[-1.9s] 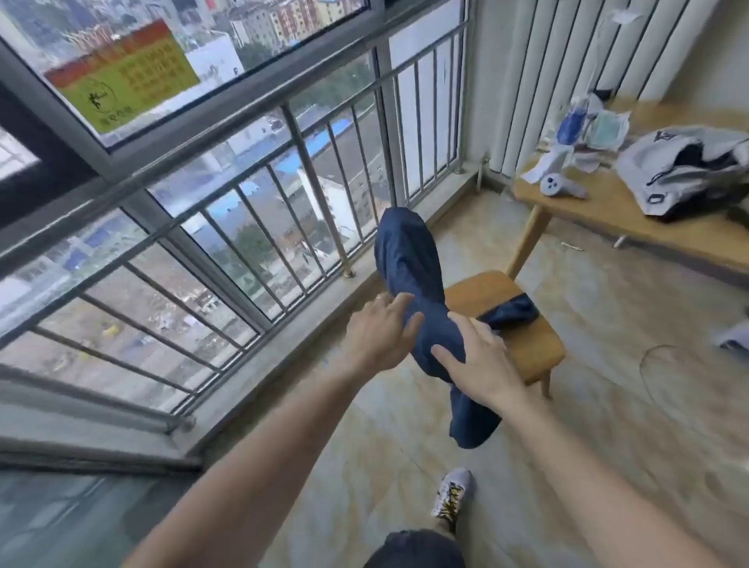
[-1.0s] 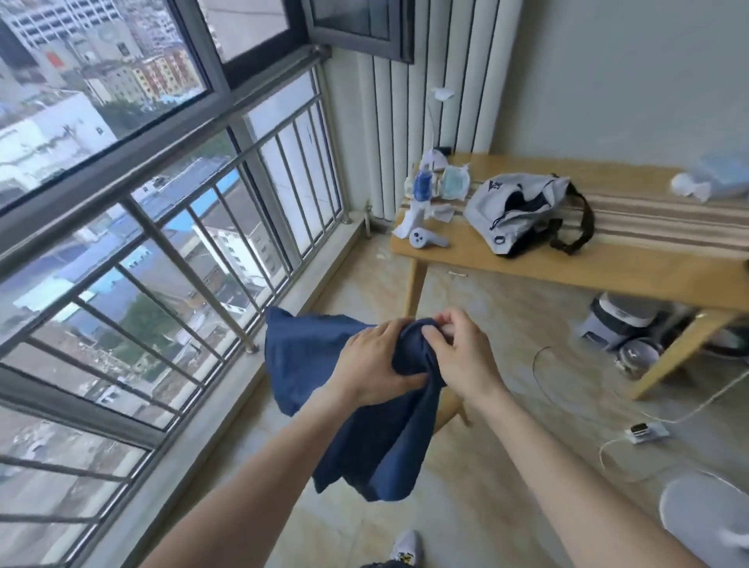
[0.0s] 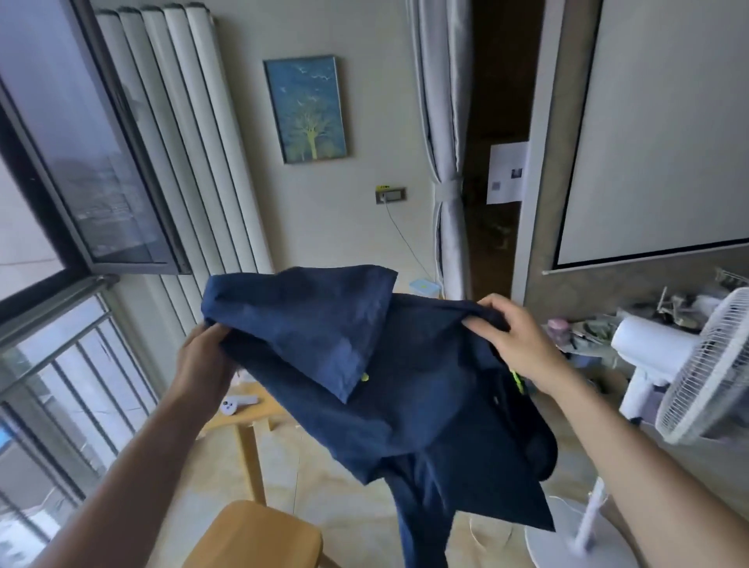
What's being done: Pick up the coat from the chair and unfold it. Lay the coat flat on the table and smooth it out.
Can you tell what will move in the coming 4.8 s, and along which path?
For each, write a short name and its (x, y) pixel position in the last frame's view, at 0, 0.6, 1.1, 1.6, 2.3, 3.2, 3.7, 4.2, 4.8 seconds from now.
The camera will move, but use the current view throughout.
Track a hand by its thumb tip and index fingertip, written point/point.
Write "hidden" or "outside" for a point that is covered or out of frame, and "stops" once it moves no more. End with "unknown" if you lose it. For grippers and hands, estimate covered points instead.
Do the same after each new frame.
navy blue hooded jacket: (386, 386) (407, 409) (359, 361) (329, 353) (379, 305) (362, 305) (362, 319) (376, 338) (378, 343)
left hand: (237, 324)/(248, 316) (383, 316)/(382, 306) (323, 295)/(316, 311) (326, 295)/(305, 287) (308, 281)/(317, 279) (301, 298)/(300, 302) (321, 310)/(317, 307) (351, 355)/(344, 353) (340, 387)/(342, 383)
right hand: (463, 319)/(469, 323) (349, 287)/(368, 286) (413, 286)/(414, 294) (387, 288)/(381, 270) (462, 239)/(452, 246) (377, 261)/(375, 258) (375, 306)/(374, 305) (415, 348)/(415, 340) (443, 373)/(437, 369)

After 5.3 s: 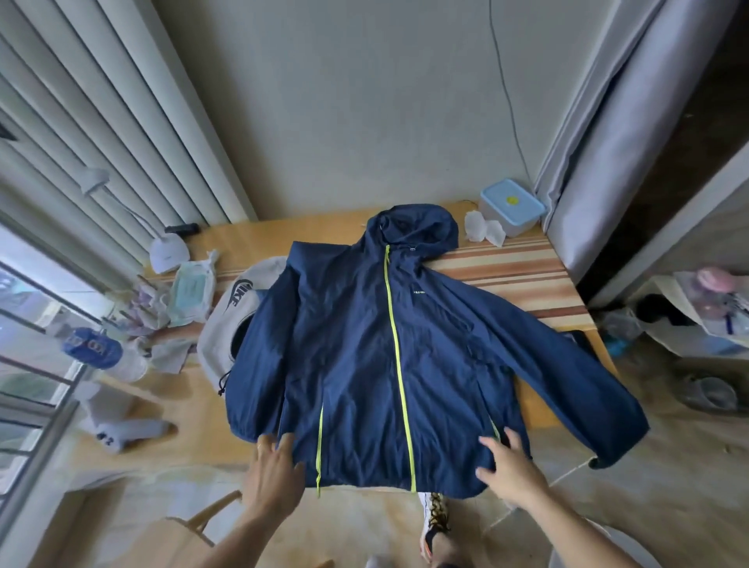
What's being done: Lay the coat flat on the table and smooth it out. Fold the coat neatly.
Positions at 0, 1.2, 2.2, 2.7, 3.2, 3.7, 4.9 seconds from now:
navy blue hooded jacket: (392, 357) (399, 339) (391, 334) (404, 331) (410, 318) (410, 314) (388, 337)
left hand: (300, 462)/(292, 435) (350, 298)/(368, 307) (418, 309)/(403, 304) (467, 282)/(475, 280) (492, 292)/(506, 275) (535, 297)/(521, 289) (328, 267)/(323, 270)
right hand: (479, 467)/(482, 443) (414, 348)/(410, 354) (543, 285)/(561, 272) (599, 314)/(598, 308) (579, 296)/(598, 296) (545, 280)/(566, 282) (499, 308)/(492, 303)

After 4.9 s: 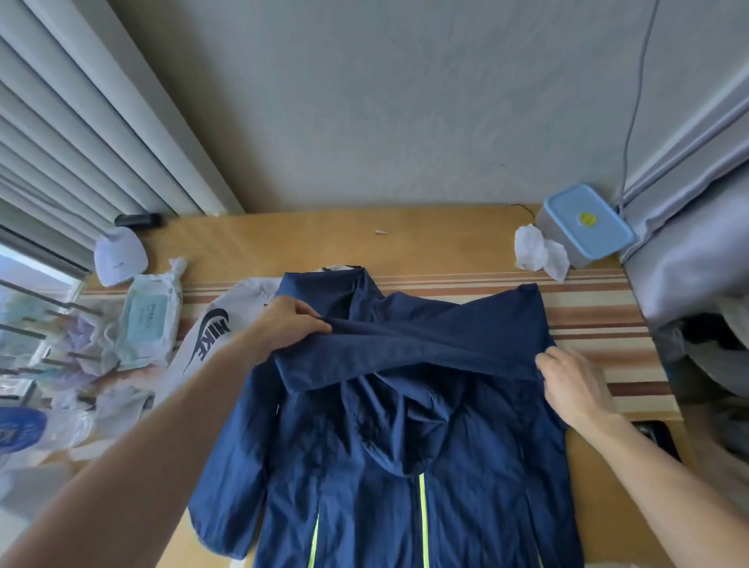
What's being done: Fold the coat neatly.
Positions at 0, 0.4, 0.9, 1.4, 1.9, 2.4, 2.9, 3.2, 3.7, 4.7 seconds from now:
navy blue hooded jacket: (410, 433) (406, 435) (397, 435) (389, 436) (394, 439) (431, 431) (436, 434) (432, 440) (424, 463) (428, 412)
left hand: (332, 327)/(323, 329) (302, 364)/(310, 335) (252, 397)/(218, 374) (159, 392)/(161, 394) (272, 306)/(262, 304) (366, 345)/(345, 344) (367, 368)/(346, 314) (371, 377)/(351, 338) outside/(313, 535) (265, 447)/(279, 452)
right hand: (565, 394)/(556, 390) (408, 380)/(410, 338) (339, 393)/(340, 356) (288, 407)/(291, 379) (446, 344)/(439, 326) (540, 347)/(554, 357) (494, 373)/(498, 339) (477, 402)/(482, 363) outside/(542, 561) (626, 447)/(614, 428)

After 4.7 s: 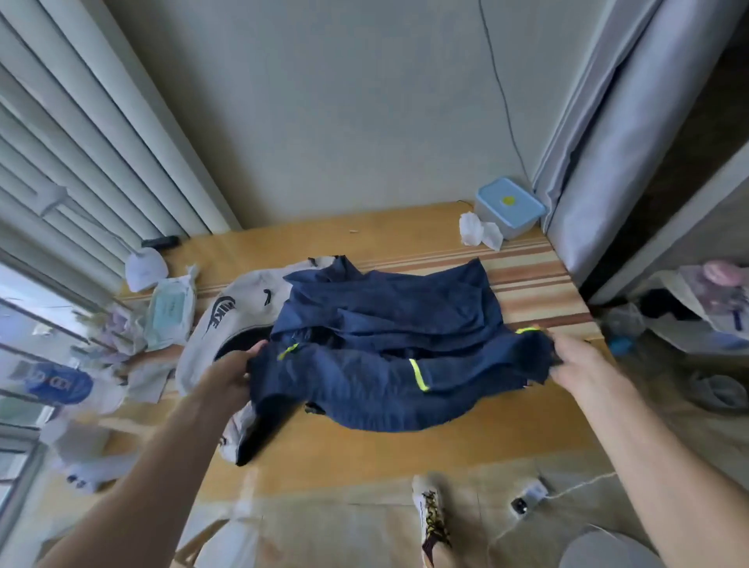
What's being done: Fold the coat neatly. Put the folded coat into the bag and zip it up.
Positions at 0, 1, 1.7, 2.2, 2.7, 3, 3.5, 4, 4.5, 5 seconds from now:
navy blue hooded jacket: (396, 349) (400, 334) (474, 304) (469, 334) (472, 328) (474, 320) (459, 335) (456, 326) (436, 308) (325, 299)
left hand: (266, 352)/(275, 351) (310, 322)/(301, 325) (513, 306)/(511, 287) (438, 341)/(444, 318) (442, 327)/(432, 321) (452, 318)/(448, 312) (423, 293)/(411, 284) (439, 305)/(425, 290) (422, 296)/(400, 273) (315, 287)/(303, 300)
right hand: (535, 336)/(526, 325) (377, 332)/(382, 319) (535, 305)/(515, 300) (476, 349)/(476, 325) (473, 365)/(464, 298) (464, 326)/(461, 310) (476, 322)/(472, 307) (469, 314)/(462, 313) (447, 307)/(442, 301) (319, 292)/(328, 286)

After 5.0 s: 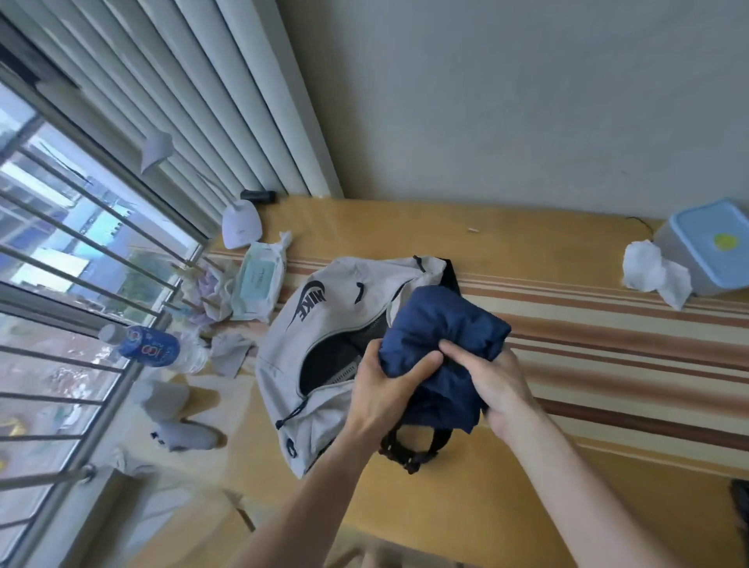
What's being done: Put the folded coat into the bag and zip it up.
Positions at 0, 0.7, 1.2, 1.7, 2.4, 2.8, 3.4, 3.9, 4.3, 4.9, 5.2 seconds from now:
navy blue hooded jacket: (442, 355) (339, 337) (321, 329) (321, 329) hidden hidden hidden hidden hidden hidden hidden
light grey Nike waist bag: (334, 351) (332, 341) (334, 345) (328, 341) (332, 343) (326, 342) (313, 343) (333, 348) (320, 342) stops
left hand: (437, 348)/(413, 348) (278, 365)/(307, 305) (290, 414)/(277, 383) (276, 417)/(269, 392) (278, 406)/(271, 410) (274, 413)/(263, 418) (344, 302)/(342, 285) (336, 312)/(338, 306) (332, 308)/(332, 302) (325, 342)/(324, 341) (319, 333)/(316, 344)
right hand: (437, 345)/(447, 332) (342, 310)/(353, 309) (314, 353)/(323, 344) (270, 396)/(263, 401) (379, 277)/(384, 279) (382, 270)/(387, 272) (337, 295)/(340, 305) (388, 310)/(382, 307) (335, 327)/(352, 313) (366, 298)/(365, 295) (378, 278)/(382, 271)

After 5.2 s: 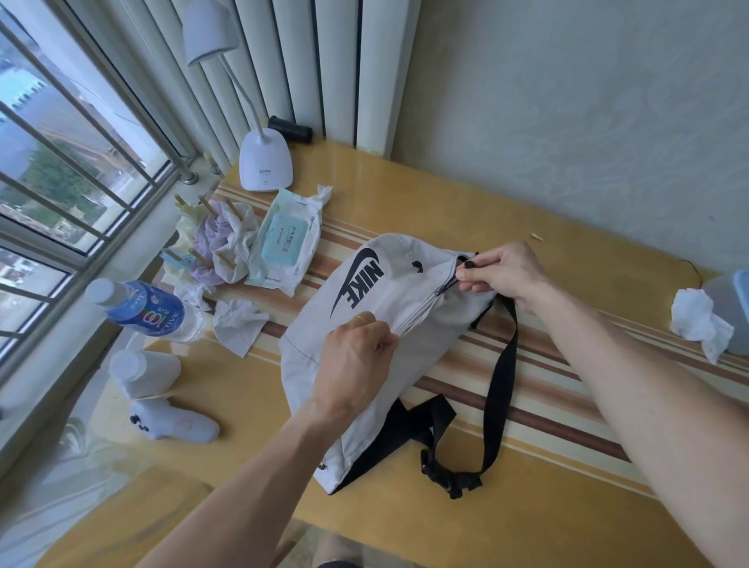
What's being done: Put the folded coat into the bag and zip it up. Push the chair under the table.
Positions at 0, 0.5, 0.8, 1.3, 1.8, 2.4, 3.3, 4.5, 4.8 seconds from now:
wooden spindle-back chair: (117, 521) (117, 521) (117, 521) (117, 521) (117, 521) (117, 521) (117, 521) outside hidden
left hand: (389, 338)/(385, 350) (427, 334)/(432, 326) (433, 304)/(430, 285) (407, 323)/(408, 324) (413, 320)/(416, 314) (404, 328)/(398, 316) (380, 388)/(377, 344) outside outside
right hand: (457, 280)/(461, 271) (440, 278)/(452, 286) (428, 294)/(438, 304) (463, 306)/(458, 303) (475, 303)/(476, 303) (415, 323)/(405, 315) (429, 312)/(436, 290) outside outside

